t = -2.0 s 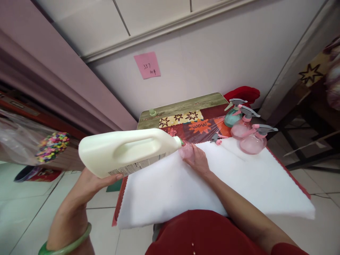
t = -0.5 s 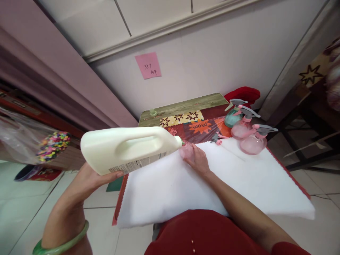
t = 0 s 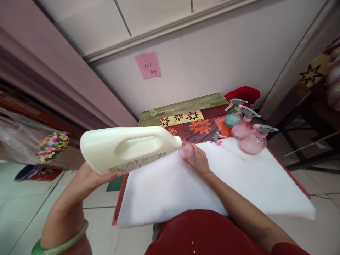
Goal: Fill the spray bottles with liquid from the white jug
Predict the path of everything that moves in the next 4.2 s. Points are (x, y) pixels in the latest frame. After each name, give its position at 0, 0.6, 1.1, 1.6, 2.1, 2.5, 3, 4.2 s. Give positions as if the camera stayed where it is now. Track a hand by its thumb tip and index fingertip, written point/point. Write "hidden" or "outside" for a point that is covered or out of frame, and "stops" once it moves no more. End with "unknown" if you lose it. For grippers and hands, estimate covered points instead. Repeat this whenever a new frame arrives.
white plastic jug: (130, 149) (130, 148) (130, 147) (130, 147) (130, 146) (130, 146) (130, 145) (131, 134)
left hand: (123, 169)/(117, 142) (123, 169)/(117, 143) (122, 169)/(117, 142) (122, 169)/(118, 144) (122, 168)/(119, 143) (121, 169)/(119, 144) (120, 167)/(118, 143) (124, 158)/(120, 143)

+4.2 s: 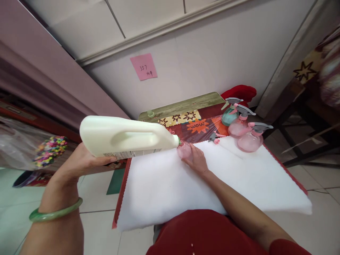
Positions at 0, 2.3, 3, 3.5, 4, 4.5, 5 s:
white plastic jug: (127, 137) (129, 133) (129, 132) (130, 131) (130, 130) (131, 128) (132, 125)
left hand: (121, 161)/(117, 146) (119, 155)/(118, 135) (119, 154)/(118, 132) (118, 155)/(118, 133) (118, 154)/(117, 129) (119, 152)/(118, 127) (119, 151)/(117, 123)

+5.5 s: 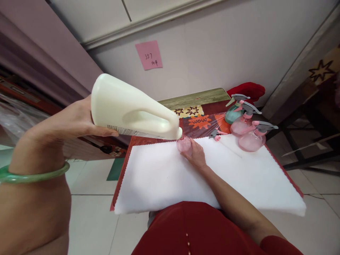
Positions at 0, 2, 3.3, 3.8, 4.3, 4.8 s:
white plastic jug: (134, 110) hidden (138, 154) (138, 155) (118, 160) (128, 156)
right hand: (182, 151)/(190, 138) (182, 152)/(189, 138) (172, 168)/(182, 150) (146, 177)/(156, 152) (156, 171)/(159, 156) (190, 175)/(191, 167)

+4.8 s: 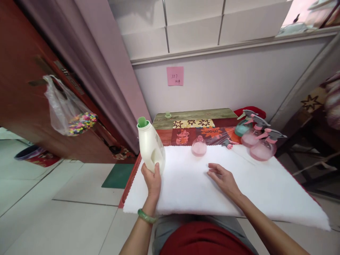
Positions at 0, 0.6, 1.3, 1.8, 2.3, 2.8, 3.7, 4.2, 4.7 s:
translucent pink bottle: (199, 147) (199, 147) (199, 148) (195, 157) (194, 159) (194, 158) (196, 160) (200, 164) (210, 171)
grey and pink spray head: (227, 143) (228, 143) (239, 107) (229, 104) (231, 108) (206, 134) (211, 141) (218, 139) (226, 137)
left hand: (157, 163)/(150, 161) (202, 159)/(186, 146) (204, 150)/(194, 145) (192, 158)/(194, 155) (185, 155)/(192, 154) (183, 153)/(196, 153) (187, 154)/(198, 154) (188, 157)/(199, 157) (197, 159)/(212, 162)
right hand: (208, 172)/(208, 166) (228, 147)/(230, 146) (239, 114)/(235, 117) (225, 115)/(224, 116) (224, 119)/(223, 120) (204, 143)/(202, 142) (207, 147)/(205, 146) (215, 141)/(206, 145) (229, 144)/(220, 151)

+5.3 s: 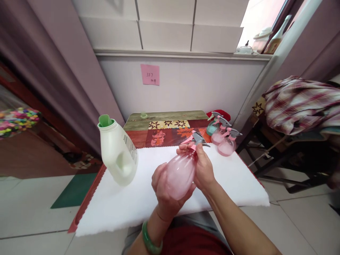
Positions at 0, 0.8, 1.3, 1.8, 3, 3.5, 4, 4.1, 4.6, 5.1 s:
grey and pink spray head: (197, 140) (204, 139) (205, 137) (210, 140) (210, 139) (207, 138) (203, 140) (210, 137) (208, 138) (203, 138)
left hand: (193, 183)/(163, 173) (165, 166)/(187, 168) (192, 195)/(165, 167) (163, 177)/(166, 162) (186, 183)/(173, 166) (188, 183)/(162, 163) (197, 203)/(170, 175) (190, 214)/(160, 177) (168, 163)/(187, 167) unknown
right hand: (200, 142)/(188, 147) (205, 151)/(192, 152) (205, 146)/(192, 149) (208, 150)/(196, 151) (215, 149)/(198, 151) (209, 146)/(194, 147) (204, 144)/(195, 150) (208, 145)/(197, 148) (205, 149)/(195, 149) (201, 144)/(192, 147)

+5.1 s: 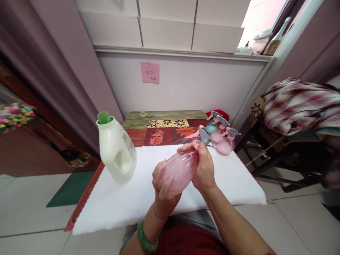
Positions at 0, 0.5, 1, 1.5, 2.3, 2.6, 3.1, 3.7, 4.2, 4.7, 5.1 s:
translucent pink bottle: (182, 170) (180, 171) (179, 166) (200, 161) (225, 160) (232, 159) stops
grey and pink spray head: (203, 136) (200, 141) (192, 138) (217, 143) (236, 145) (241, 146) stops
right hand: (201, 142)/(192, 146) (194, 150)/(186, 151) (184, 155)/(186, 148) (195, 164)/(206, 154) unknown

